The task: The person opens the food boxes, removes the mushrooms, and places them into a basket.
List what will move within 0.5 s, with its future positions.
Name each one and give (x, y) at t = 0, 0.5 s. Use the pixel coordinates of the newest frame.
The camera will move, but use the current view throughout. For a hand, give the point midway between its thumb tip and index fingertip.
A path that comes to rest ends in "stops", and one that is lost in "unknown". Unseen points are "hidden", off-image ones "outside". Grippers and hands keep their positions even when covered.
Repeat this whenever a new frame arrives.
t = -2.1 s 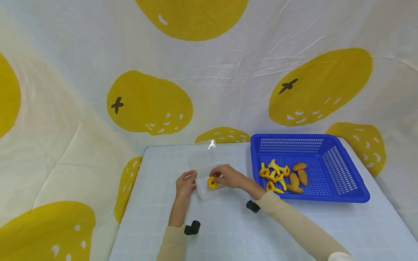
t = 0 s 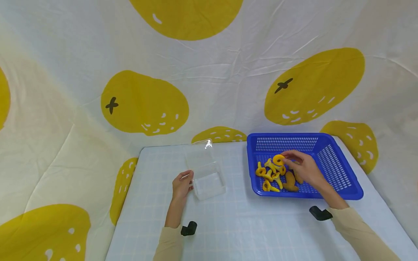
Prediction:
yellow toy mushroom: (279, 160) (300, 168)
right hand: (283, 158) (305, 167)

